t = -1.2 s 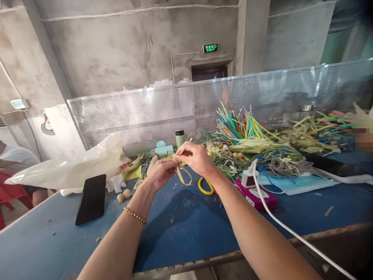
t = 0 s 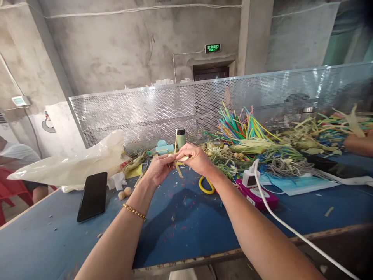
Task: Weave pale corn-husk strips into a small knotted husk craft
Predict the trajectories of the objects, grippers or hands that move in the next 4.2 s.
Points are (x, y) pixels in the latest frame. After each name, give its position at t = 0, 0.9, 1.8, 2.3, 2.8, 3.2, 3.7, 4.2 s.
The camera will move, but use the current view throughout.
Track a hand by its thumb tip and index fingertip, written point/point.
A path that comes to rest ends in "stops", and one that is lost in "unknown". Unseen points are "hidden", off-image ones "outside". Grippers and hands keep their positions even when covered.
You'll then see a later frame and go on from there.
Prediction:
left hand: (178, 156)/(177, 157) (173, 154)/(169, 156) (177, 159)/(174, 163) (179, 159)/(176, 163) (183, 160)/(179, 165) (184, 160)/(181, 164) stops
right hand: (175, 158)/(176, 161) (175, 166)/(174, 161) (178, 157)/(178, 160) (180, 155)/(180, 157) (184, 154)/(183, 153) (184, 154)/(183, 155) (179, 154)/(181, 158) (176, 156)/(179, 159)

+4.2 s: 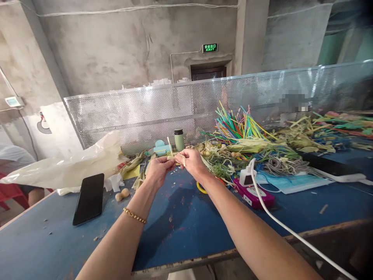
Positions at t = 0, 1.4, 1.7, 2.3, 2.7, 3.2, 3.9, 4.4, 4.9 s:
left hand: (179, 160)/(177, 161) (178, 157)/(174, 160) (178, 157)/(174, 160) (179, 157)/(176, 161) (176, 158)/(173, 162) (177, 159)/(173, 163) (176, 161)/(172, 165) (175, 160)/(171, 161) (173, 158)/(169, 158)
right hand: (173, 156)/(177, 159) (175, 161)/(174, 161) (174, 161)/(175, 160) (178, 154)/(179, 158) (176, 161)/(179, 167) (175, 163)/(179, 165) (172, 159)/(175, 166) (172, 160)/(172, 163) (173, 155)/(167, 160)

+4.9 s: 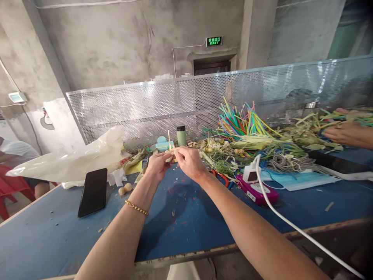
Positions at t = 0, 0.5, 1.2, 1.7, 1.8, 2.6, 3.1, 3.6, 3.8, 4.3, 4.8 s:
left hand: (176, 154)/(172, 154) (175, 155)/(174, 154) (175, 154)/(173, 152) (172, 154)/(169, 153) (173, 156)/(170, 154) (179, 155)/(176, 156) (177, 154)/(174, 155) (181, 157)/(177, 158) (183, 157)/(178, 161) (184, 160)/(177, 165) (183, 160)/(177, 165)
right hand: (176, 151)/(170, 156) (183, 148)/(178, 147) (176, 150)/(174, 153) (174, 153)/(170, 159) (173, 155)/(169, 161) (174, 150)/(179, 154) (176, 149)/(179, 154) (175, 150)/(178, 154) (174, 151)/(178, 154) (179, 154)/(181, 156) (178, 154)/(182, 157)

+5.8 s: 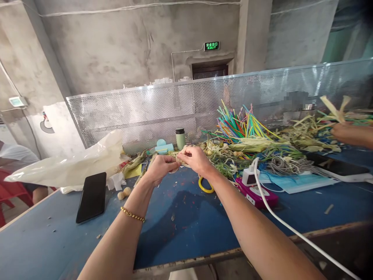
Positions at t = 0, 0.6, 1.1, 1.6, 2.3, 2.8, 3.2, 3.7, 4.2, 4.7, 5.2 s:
left hand: (184, 163)/(176, 170) (181, 166)/(176, 171) (179, 165)/(174, 169) (174, 161)/(170, 165) (181, 156)/(176, 164) (183, 157)/(180, 162) stops
right hand: (176, 155)/(180, 160) (182, 164)/(182, 166) (181, 163)/(187, 165) (192, 147)/(193, 151) (176, 155)/(179, 158) (179, 151)/(185, 155) (189, 145)/(195, 149) (191, 140)/(193, 143) (189, 143)/(194, 147) (190, 140)/(198, 145) (192, 136)/(198, 143)

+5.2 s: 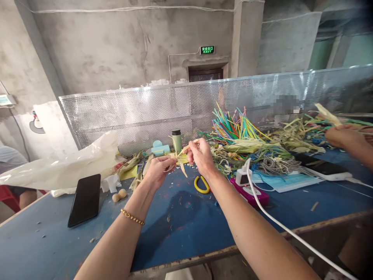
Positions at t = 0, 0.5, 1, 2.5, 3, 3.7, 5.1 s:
pale knotted corn-husk craft: (177, 159) (176, 156) (176, 156) (170, 157) (171, 155) (169, 156) (168, 160)
left hand: (179, 160)/(176, 164) (178, 159)/(174, 164) (177, 159)/(174, 163) (169, 158)/(170, 161) (172, 155)/(173, 159) (169, 156)/(171, 159) (170, 160)/(167, 161)
right hand: (187, 138)/(194, 144) (177, 145)/(188, 144) (175, 147)/(183, 152) (172, 155)/(176, 154) (170, 154)/(175, 149) (170, 155)/(174, 158) (168, 158)/(167, 161)

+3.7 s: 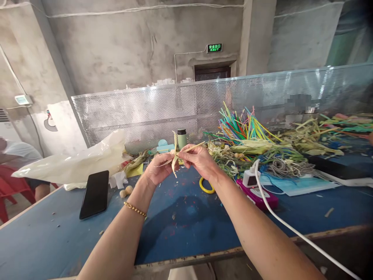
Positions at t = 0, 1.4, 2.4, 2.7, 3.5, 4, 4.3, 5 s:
pale knotted corn-husk craft: (175, 156) (174, 159) (177, 161) (178, 162) (178, 165) (179, 161) (179, 161) (182, 163)
left hand: (176, 155)/(177, 158) (176, 159)/(173, 160) (179, 161)/(175, 168) (180, 162)/(175, 170) (181, 167)/(176, 173) (181, 160)/(176, 167) (183, 161)/(179, 166) (184, 164)/(178, 171)
right hand: (177, 154)/(180, 157) (175, 157)/(173, 160) (178, 158)/(177, 162) (177, 159)/(175, 159) (175, 161)/(176, 161) (191, 143)/(191, 148) (175, 158)/(178, 160) (190, 143)/(191, 144)

